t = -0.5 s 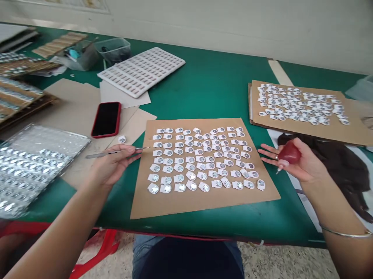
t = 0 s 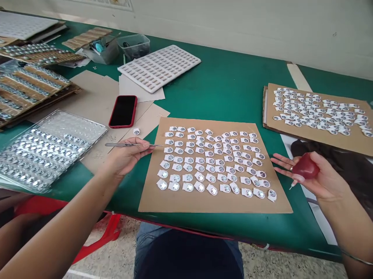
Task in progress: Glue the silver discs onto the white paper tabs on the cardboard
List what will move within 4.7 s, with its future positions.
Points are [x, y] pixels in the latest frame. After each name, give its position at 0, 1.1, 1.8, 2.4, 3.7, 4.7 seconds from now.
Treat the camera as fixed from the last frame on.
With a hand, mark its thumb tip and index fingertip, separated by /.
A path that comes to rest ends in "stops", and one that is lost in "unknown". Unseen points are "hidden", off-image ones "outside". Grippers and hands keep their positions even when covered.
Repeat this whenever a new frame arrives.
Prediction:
red glue squeeze bottle: [305, 167] [360, 148] [261, 109] [261, 120] [238, 145] [236, 145]
metal tweezers: [132, 145] [170, 142] [203, 154] [204, 162] hidden hidden
cardboard sheet with rows of white tabs and silver discs: [212, 163] [219, 178] stops
left hand: [149, 144]/[147, 144] [197, 146]/[190, 141] [216, 154]/[219, 152] [215, 158]/[218, 159] [213, 168]/[215, 172] [214, 169]/[215, 173]
right hand: [309, 151]/[302, 159] outside/[356, 140] [285, 83]/[255, 105] [261, 107]/[249, 118] [225, 144]/[231, 143] [223, 144]/[230, 144]

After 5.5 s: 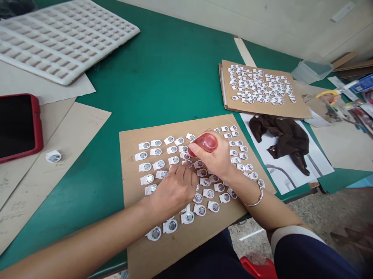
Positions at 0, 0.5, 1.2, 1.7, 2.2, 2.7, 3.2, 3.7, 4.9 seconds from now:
red glue squeeze bottle: [203, 144] [204, 143] [207, 142] [208, 143] [210, 144] [213, 144] [211, 146] [210, 146] [209, 149]
left hand: [187, 177]/[187, 182] [187, 177]/[188, 181] [186, 175]/[188, 178] [186, 175]/[189, 177] [181, 170]/[186, 176] [184, 157]/[183, 160] stops
right hand: [191, 147]/[197, 144] [192, 145]/[199, 143] [195, 143]/[202, 143] [195, 145]/[202, 143] [197, 145]/[206, 143] [200, 146]/[207, 145] [197, 147]/[204, 146] [197, 149]/[204, 145] [195, 151]/[203, 149]

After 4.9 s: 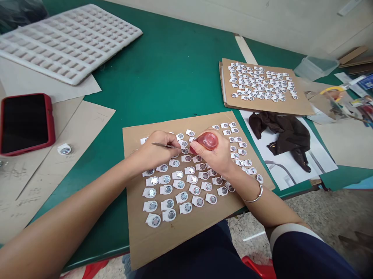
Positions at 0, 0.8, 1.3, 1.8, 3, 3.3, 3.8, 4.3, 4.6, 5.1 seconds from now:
red glue squeeze bottle: [205, 142] [204, 142] [206, 139] [232, 113] [194, 119] [190, 124] stops
left hand: [181, 151]/[180, 152] [181, 150]/[180, 153] [182, 151]/[181, 153] [181, 146]/[179, 145] [180, 160]/[184, 164] [183, 161]/[185, 164] stops
right hand: [192, 144]/[199, 142] [190, 145]/[197, 142] [195, 139]/[202, 138] [239, 100]/[223, 110] [181, 120]/[189, 120] [175, 127]/[188, 126] stops

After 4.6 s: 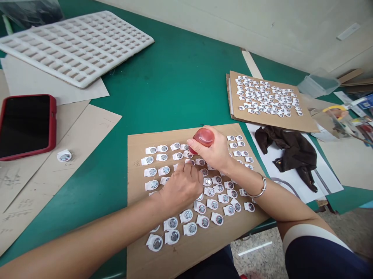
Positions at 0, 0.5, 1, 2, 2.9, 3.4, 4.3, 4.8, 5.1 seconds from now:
red glue squeeze bottle: [202, 139] [201, 138] [202, 137] [204, 136] [207, 138] [220, 145] [220, 155] stops
metal tweezers: hidden hidden hidden hidden [179, 154] [177, 144] stops
left hand: [193, 177]/[193, 179] [193, 177]/[193, 180] [192, 176]/[192, 181] [192, 177]/[193, 181] [188, 156]/[187, 161] [190, 152]/[187, 154] stops
right hand: [187, 142]/[199, 140] [187, 141]/[198, 139] [188, 139]/[198, 138] [190, 137]/[199, 136] [193, 140]/[204, 139] [208, 146]/[218, 134] [209, 158]/[216, 149] stops

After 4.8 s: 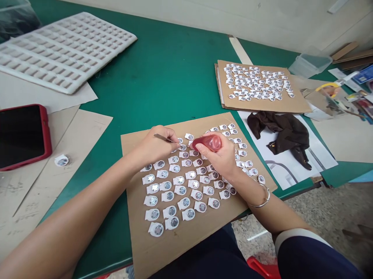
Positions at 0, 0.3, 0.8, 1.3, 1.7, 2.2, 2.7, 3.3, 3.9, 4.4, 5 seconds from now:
red glue squeeze bottle: [207, 143] [207, 143] [208, 144] [207, 144] [207, 144] [207, 145] [207, 144] [205, 146] [234, 128] [248, 120] [193, 101]
metal tweezers: [166, 139] [166, 139] [166, 139] [165, 139] [165, 139] [165, 138] [165, 139] [165, 139] [160, 136] [140, 167] [153, 157]
left hand: [180, 145]/[177, 149] [181, 146]/[177, 147] [180, 145]/[178, 147] [180, 146]/[177, 147] [180, 146]/[177, 147] [181, 146]/[178, 147] [181, 146]/[178, 147] [180, 145]/[177, 147] [179, 143]/[176, 144] [163, 160]/[161, 159] [164, 151]/[168, 151]
right hand: [198, 147]/[203, 138] [198, 146]/[203, 137] [198, 147]/[203, 139] [198, 147]/[203, 139] [197, 148]/[203, 140] [198, 148]/[203, 140] [197, 148]/[202, 140] [195, 148]/[199, 140] [239, 122]/[231, 123] [253, 109]/[242, 110] [187, 87]/[190, 95]

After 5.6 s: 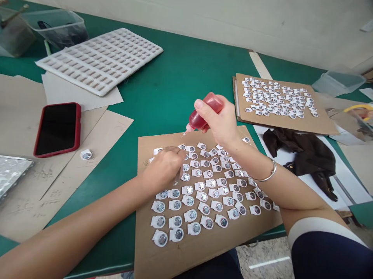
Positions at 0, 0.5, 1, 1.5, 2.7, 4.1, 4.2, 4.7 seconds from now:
red glue squeeze bottle: [205, 112] [188, 127] [187, 131] [186, 130] [187, 129] [189, 127] [189, 127] [191, 129]
left hand: [176, 165]/[180, 168] [184, 165]/[185, 167] [185, 165]/[185, 167] [184, 164]/[185, 166] [184, 164]/[185, 167] [181, 163]/[186, 165] [181, 162]/[186, 165] [177, 164]/[183, 168]
right hand: [197, 102]/[199, 105] [175, 130]/[185, 125] [173, 133]/[184, 128] [173, 133]/[183, 128] [173, 132]/[184, 127] [175, 129]/[186, 124] [176, 128]/[186, 125] [177, 132]/[188, 127]

